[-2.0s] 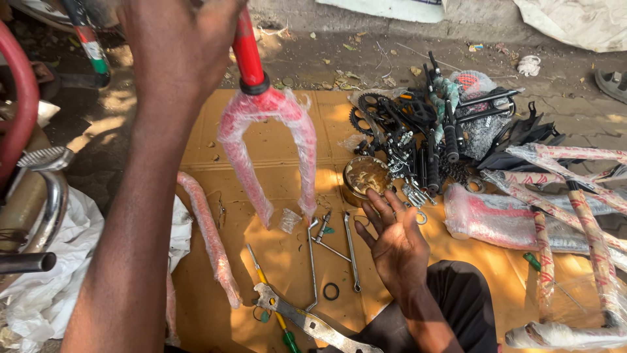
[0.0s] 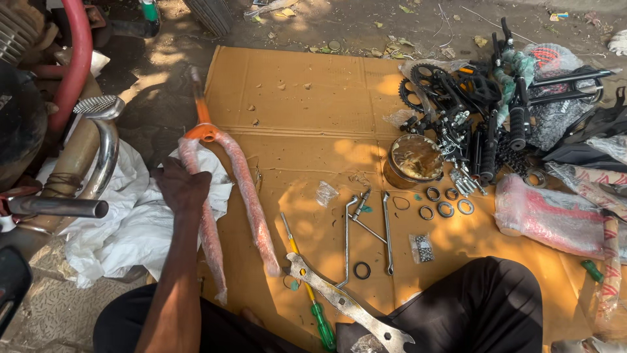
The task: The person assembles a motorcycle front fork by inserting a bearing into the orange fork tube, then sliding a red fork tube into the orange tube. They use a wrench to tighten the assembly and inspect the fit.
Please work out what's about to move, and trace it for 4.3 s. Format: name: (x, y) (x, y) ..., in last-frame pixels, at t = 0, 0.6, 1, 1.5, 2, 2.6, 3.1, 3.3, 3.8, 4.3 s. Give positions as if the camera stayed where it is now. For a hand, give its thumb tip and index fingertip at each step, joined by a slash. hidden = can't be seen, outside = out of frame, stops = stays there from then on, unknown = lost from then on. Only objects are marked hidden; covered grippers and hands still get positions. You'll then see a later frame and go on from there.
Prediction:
orange bicycle fork with bubble-wrapped legs: (211, 162) (286, 133) (322, 145) (354, 156) (352, 161) (274, 142) (281, 182) stops
flat steel multi-size wrench: (348, 305) (348, 305) (348, 305) (348, 305) (348, 305) (329, 286) (362, 198) (359, 184) (350, 184) (345, 181)
left hand: (205, 171)/(179, 159) (258, 182)/(253, 137) (287, 205)/(286, 163) (358, 179)/(343, 152) (370, 217)/(337, 155) (297, 160)/(294, 127) (307, 192)/(301, 164) (308, 195)/(301, 167) (308, 197)/(302, 165) (309, 200)/(304, 177)
right hand: (519, 344)/(521, 331) (376, 247)/(376, 231) (362, 135)/(370, 107) (375, 157)/(383, 110) (381, 155)/(379, 103) (341, 310)/(337, 282) (363, 215)/(366, 201) (353, 197)/(357, 174) (349, 197)/(353, 170) (348, 198)/(348, 171)

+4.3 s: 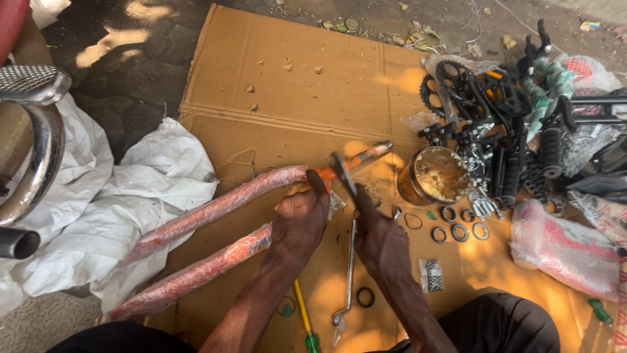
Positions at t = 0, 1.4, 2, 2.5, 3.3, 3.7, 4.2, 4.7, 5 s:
orange bicycle fork with bubble-wrapped legs: (279, 189) (265, 194) (266, 192) (266, 193) (255, 196) (257, 207) (259, 207) (249, 204) (251, 203)
flat steel multi-size wrench: (357, 196) (354, 201) (352, 197) (372, 190) (355, 219) (359, 213) (352, 241) (360, 215) (369, 210)
left hand: (309, 209)/(305, 182) (314, 191)/(311, 184) (316, 183)/(314, 179) (312, 192)/(309, 185) (315, 202)/(303, 177) (317, 205)/(322, 183) (315, 194)/(306, 173) (306, 191)/(299, 183) (305, 192)/(301, 186)
right hand: (358, 217)/(362, 185) (359, 213)/(368, 183) (355, 210)/(363, 181) (364, 205)/(370, 180) (355, 241)/(359, 219) (359, 234)/(364, 207) (345, 246)/(339, 243) (356, 246)/(367, 211) (361, 247)/(375, 211)

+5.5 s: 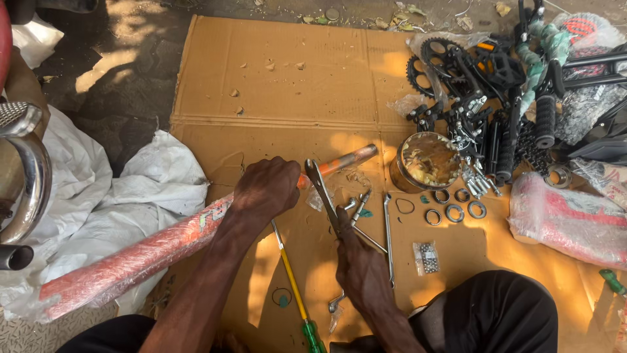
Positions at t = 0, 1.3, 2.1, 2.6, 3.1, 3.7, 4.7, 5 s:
orange bicycle fork with bubble-wrapped legs: (243, 201) (252, 212) (247, 191) (239, 195) (239, 192) (237, 192) (246, 176) (243, 179)
flat steel multi-size wrench: (332, 214) (340, 211) (334, 211) (342, 195) (325, 207) (333, 195) (330, 195) (319, 196)
left hand: (293, 184)/(288, 180) (298, 191)/(297, 193) (283, 182)/(290, 163) (286, 175)/(282, 160) (285, 171)/(283, 156) (287, 173)/(283, 155) (276, 168)/(269, 145) (277, 163)/(270, 141)
right hand: (343, 243)/(349, 205) (351, 239)/(357, 202) (342, 239)/(348, 202) (342, 233)/(354, 200) (336, 235)/(343, 201) (341, 226)/(346, 191) (340, 228)/(350, 193) (330, 215)/(337, 182)

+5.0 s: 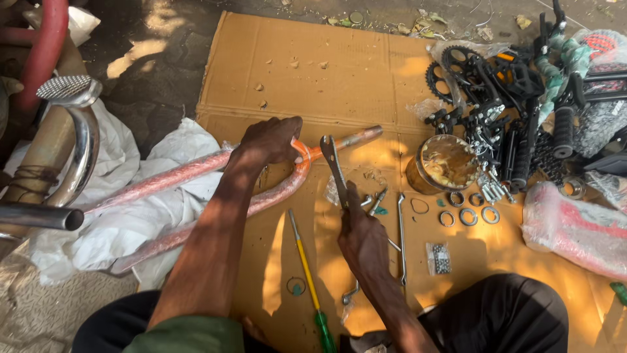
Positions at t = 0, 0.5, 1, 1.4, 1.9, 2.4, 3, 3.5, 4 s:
orange bicycle fork with bubble-wrapped legs: (263, 172) (266, 170) (268, 192) (294, 168) (339, 156) (351, 127) (357, 134) (350, 140) (361, 144)
flat steel multi-size wrench: (341, 189) (346, 182) (379, 219) (394, 224) (406, 261) outside stops
left hand: (297, 157)/(291, 136) (296, 160)/(290, 137) (318, 174)/(317, 164) (325, 177)/(322, 149) (349, 172)/(346, 141) (360, 135)/(340, 96) (354, 172)/(309, 119) (347, 152)/(318, 124) (359, 160)/(327, 138)
right hand: (347, 211)/(356, 179) (348, 211)/(354, 177) (356, 248)/(388, 219) (364, 244)/(383, 215) (369, 180)/(370, 134) (381, 153)/(383, 104) (370, 161)/(380, 105) (381, 155)/(386, 109) (389, 157)/(394, 112)

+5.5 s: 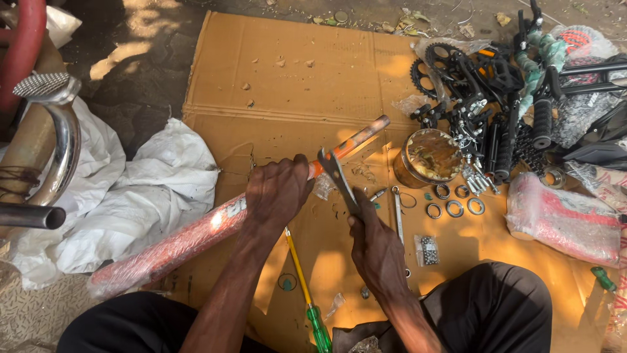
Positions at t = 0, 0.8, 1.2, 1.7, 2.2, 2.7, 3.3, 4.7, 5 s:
flat steel multi-size wrench: (348, 196) (360, 177) (341, 191) (364, 182) (340, 188) (353, 177) (350, 187) (353, 171) (349, 182)
left hand: (309, 177)/(297, 173) (308, 172)/(304, 173) (305, 183)/(303, 182) (310, 177)/(302, 174) (309, 176)/(296, 168) (309, 173)/(296, 163) (307, 171)/(298, 162) (306, 189)/(307, 176) (310, 190)/(309, 181)
right hand: (356, 219)/(361, 194) (360, 206)/(369, 171) (356, 211)/(358, 174) (363, 210)/(370, 175) (351, 208)/(357, 172) (355, 201)/(365, 168) (352, 208)/(358, 173) (359, 201)/(366, 162) (355, 204)/(360, 171)

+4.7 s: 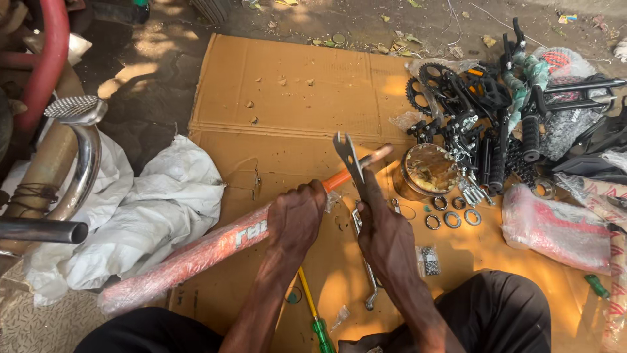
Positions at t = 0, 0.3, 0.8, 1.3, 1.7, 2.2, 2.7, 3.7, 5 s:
orange bicycle fork with bubble-wrapped legs: (272, 218) (274, 218) (279, 217) (276, 223) (275, 223) (276, 224) (275, 221) (262, 201) (254, 223)
flat steel multi-size wrench: (360, 184) (354, 195) (352, 207) (347, 219) (349, 208) (347, 205) (353, 206) (354, 220) (332, 217)
left hand: (310, 202)/(310, 190) (314, 203)/(313, 194) (316, 205)/(301, 197) (327, 234)/(290, 186) (326, 247)/(291, 187) (327, 246)/(292, 185) (328, 246)/(293, 186) (293, 209)/(300, 185) (291, 219)/(291, 200)
right hand: (363, 214)/(369, 176) (358, 217)/(363, 185) (359, 229)/(365, 196) (352, 237)/(354, 207) (354, 230)/(356, 201) (355, 232)/(357, 204) (356, 235)/(361, 207) (352, 236)/(357, 211) (339, 238)/(341, 207)

